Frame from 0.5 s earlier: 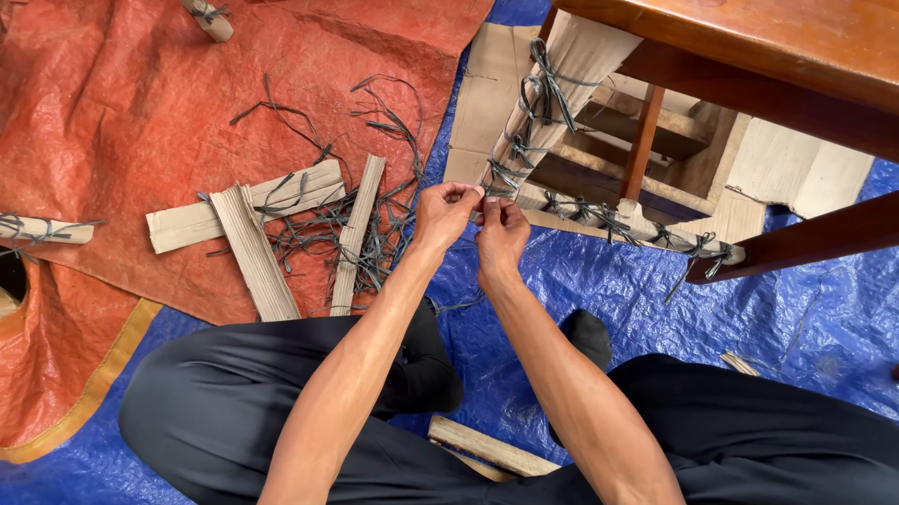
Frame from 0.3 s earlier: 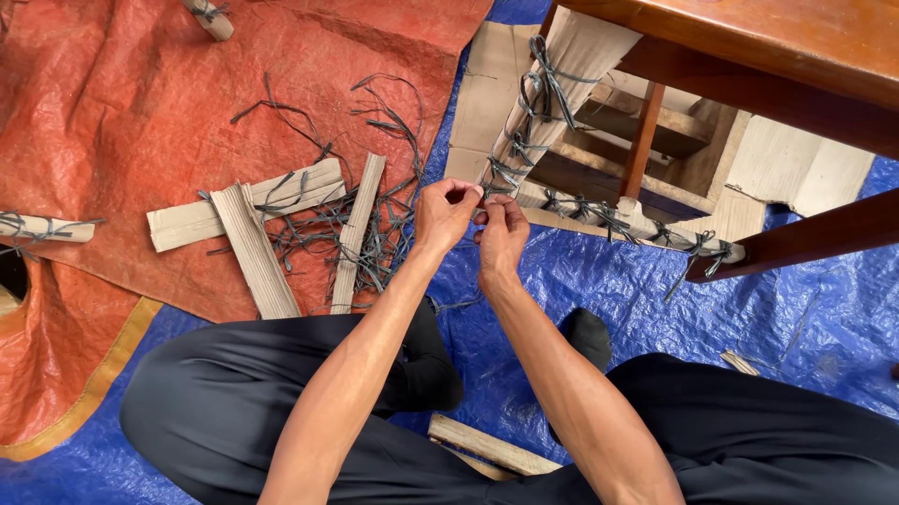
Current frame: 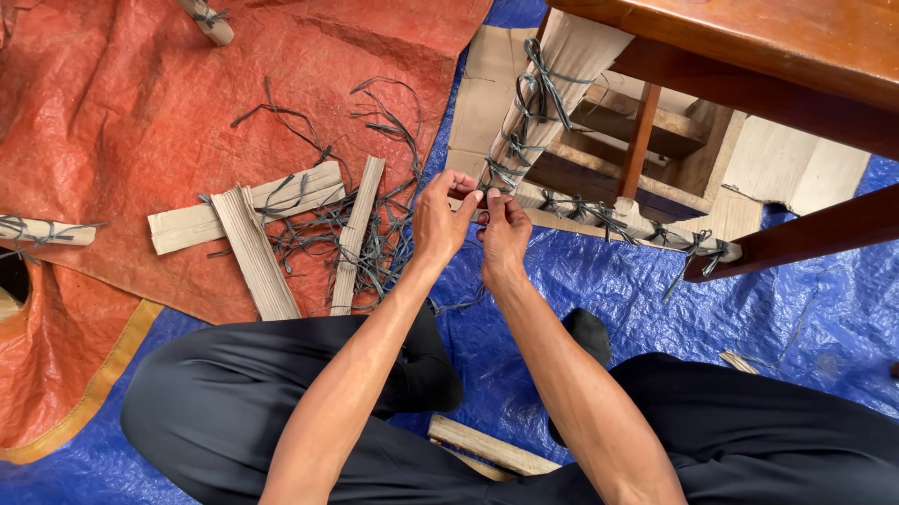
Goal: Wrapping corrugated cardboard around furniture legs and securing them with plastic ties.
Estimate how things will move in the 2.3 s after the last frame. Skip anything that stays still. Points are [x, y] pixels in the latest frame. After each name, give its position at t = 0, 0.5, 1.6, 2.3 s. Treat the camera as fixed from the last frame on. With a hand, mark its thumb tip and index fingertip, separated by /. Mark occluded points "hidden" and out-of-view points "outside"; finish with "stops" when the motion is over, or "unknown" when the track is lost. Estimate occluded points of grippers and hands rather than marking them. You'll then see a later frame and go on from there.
thin dark plastic tie: [458, 304] [458, 304] [458, 304] [464, 282]
left hand: [479, 192]/[471, 186] [474, 181]/[467, 176] [423, 267]/[419, 252] [429, 272]/[422, 251]
right hand: [494, 190]/[486, 201] [501, 194]/[487, 204] [464, 292]/[470, 278] [493, 272]/[490, 267]

